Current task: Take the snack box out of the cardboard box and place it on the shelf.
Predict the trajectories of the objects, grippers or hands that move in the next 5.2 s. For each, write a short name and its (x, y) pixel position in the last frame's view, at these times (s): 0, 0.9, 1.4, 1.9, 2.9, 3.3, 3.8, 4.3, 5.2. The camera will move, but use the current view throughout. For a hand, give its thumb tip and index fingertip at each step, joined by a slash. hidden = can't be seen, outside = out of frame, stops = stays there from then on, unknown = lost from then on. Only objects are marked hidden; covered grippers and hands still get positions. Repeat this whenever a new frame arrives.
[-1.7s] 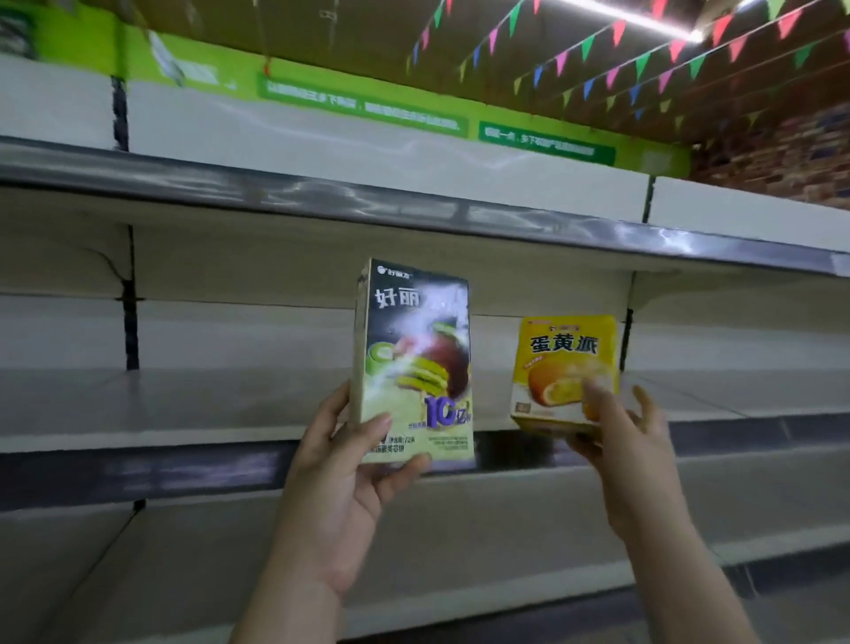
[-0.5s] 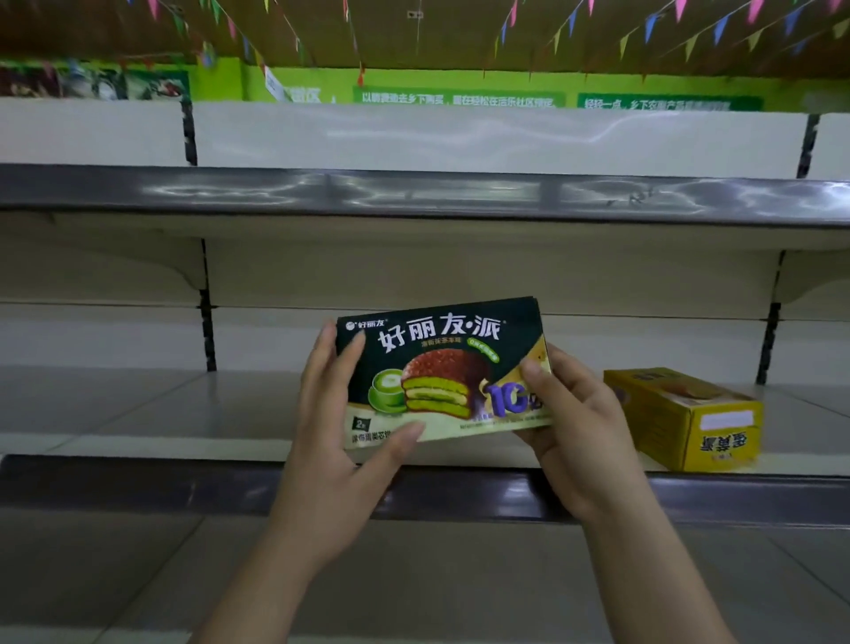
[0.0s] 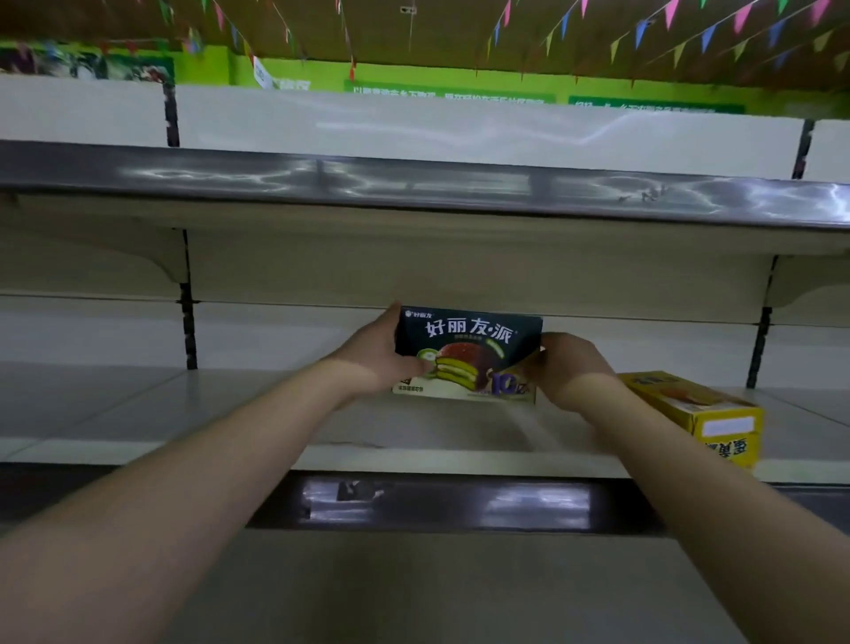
yellow egg custard pie box: (693, 416) (693, 416) (693, 416) (693, 416) (687, 438) (661, 363) (617, 368) (601, 370) (579, 400)
left hand: (437, 374)/(424, 323) (413, 357)/(399, 314) (407, 360)/(397, 374) (409, 375)/(425, 363) (660, 397)/(638, 380) (641, 357)/(657, 367) (600, 347)/(585, 352) (557, 443)/(543, 309) (567, 400)/(530, 329)
right hand: (532, 358)/(529, 355) (511, 372)/(526, 351) (496, 377)/(504, 371) (492, 369)/(497, 360) (628, 366)/(680, 341) (638, 414)/(707, 352) (622, 434)/(626, 398) (627, 395)/(601, 382) (617, 405)/(619, 338)

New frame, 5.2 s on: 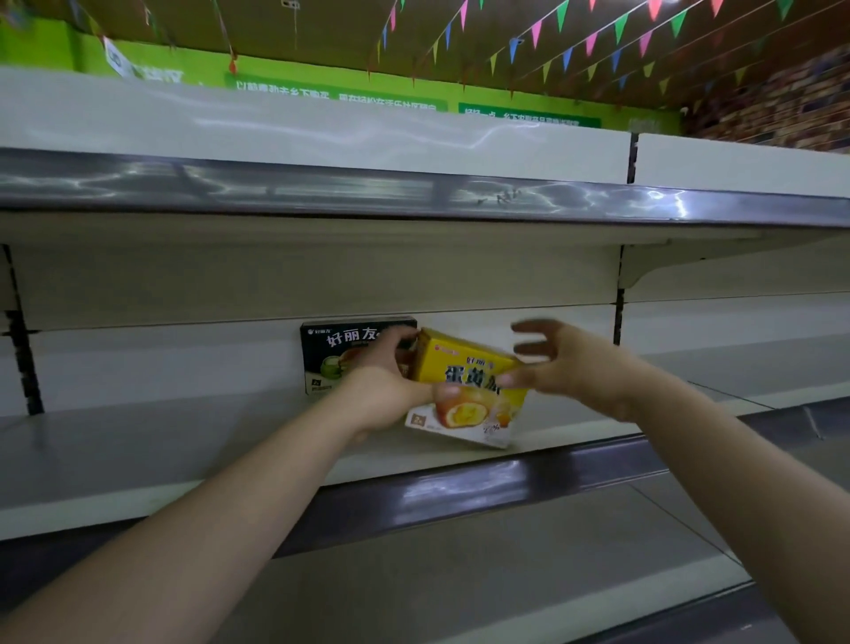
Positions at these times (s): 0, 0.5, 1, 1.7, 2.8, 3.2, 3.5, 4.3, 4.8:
green matcha pie box: (356, 353) (356, 353) (359, 349) (377, 349) (360, 372) hidden hidden hidden hidden
yellow egg custard pie box: (467, 389) (483, 372) (475, 355) (467, 354) (456, 368) hidden hidden hidden hidden
left hand: (460, 390)/(424, 327) (390, 381)/(373, 347) (358, 369)/(328, 356) (376, 377)/(359, 362) outside unknown
right hand: (500, 389)/(502, 327) (496, 393)/(507, 376) (455, 364)/(496, 355) (487, 353)/(493, 354) (198, 399)/(200, 383) unknown

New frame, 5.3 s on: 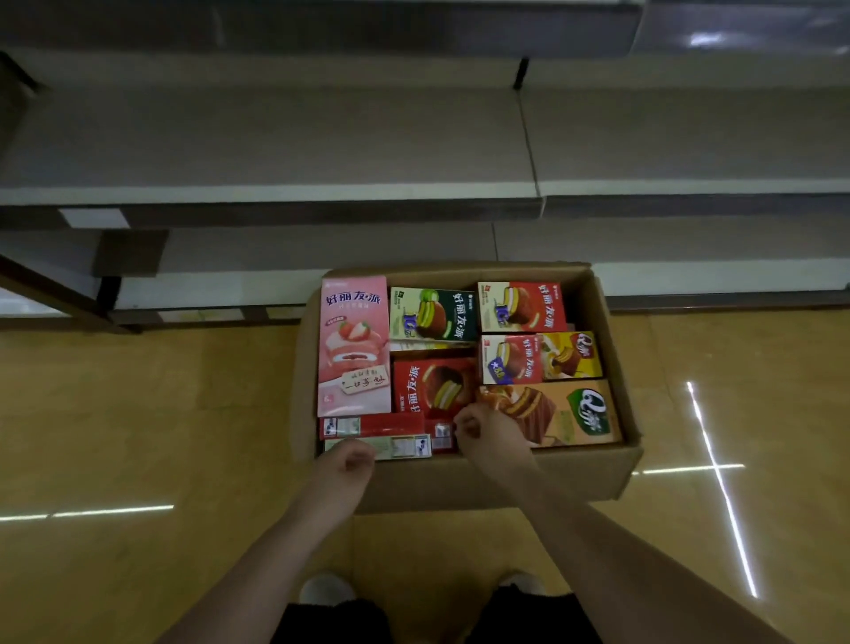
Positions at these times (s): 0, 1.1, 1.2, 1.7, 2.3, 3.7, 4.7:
small red chocolate pie box: (375, 425) (411, 426) (410, 418) (328, 378) (307, 371) hidden hidden
left hand: (372, 455)/(383, 451) (429, 438)/(420, 382) (430, 423)/(417, 379) (325, 360)/(316, 360) (294, 360)/(319, 368) unknown
right hand: (460, 430)/(455, 422) (421, 418)/(421, 385) (405, 417)/(404, 379) (375, 352)/(388, 354) (360, 356)/(376, 354) unknown

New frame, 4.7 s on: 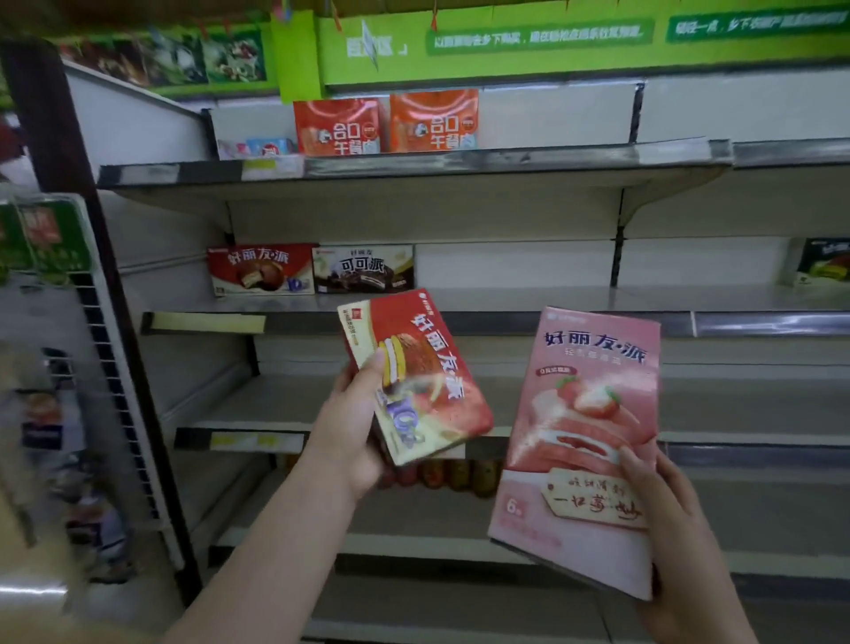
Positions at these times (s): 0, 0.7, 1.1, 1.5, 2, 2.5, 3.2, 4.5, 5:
pink strawberry pie box: (582, 445) (502, 349) (468, 321) (455, 314) (425, 291) (421, 344) (526, 289) (476, 271) (466, 269)
small red chocolate pie box: (414, 376) (374, 302) (340, 280) stops
left hand: (391, 354)/(405, 358) (388, 285)/(383, 292) (430, 331)/(443, 344) (412, 282)/(458, 298) (419, 289)/(396, 290) (432, 364)/(462, 280) (465, 310)/(445, 274) (430, 284)/(433, 282) (429, 284)/(427, 281)
right hand: (619, 459)/(620, 431) (513, 341)/(529, 338) (493, 308)/(467, 312) unknown

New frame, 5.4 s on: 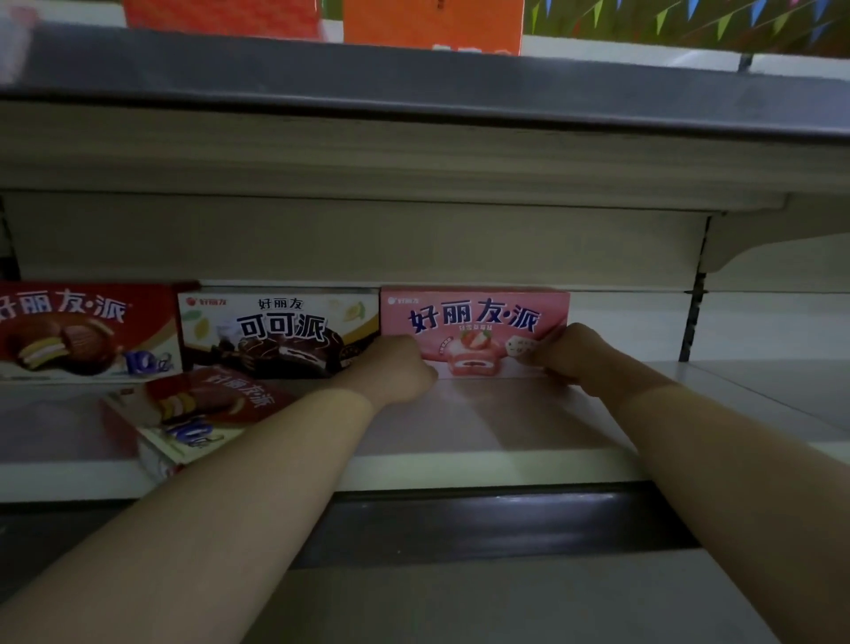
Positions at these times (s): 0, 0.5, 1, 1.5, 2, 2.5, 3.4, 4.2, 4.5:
small red chocolate pie box: (193, 418) (193, 418) (253, 440) hidden hidden hidden hidden outside outside
left hand: (425, 367)/(419, 370) (320, 325)/(285, 305) (243, 387)/(222, 367) unknown
right hand: (508, 356)/(531, 353) (346, 387)/(365, 397) (306, 368)/(313, 385) outside/(820, 570) unknown

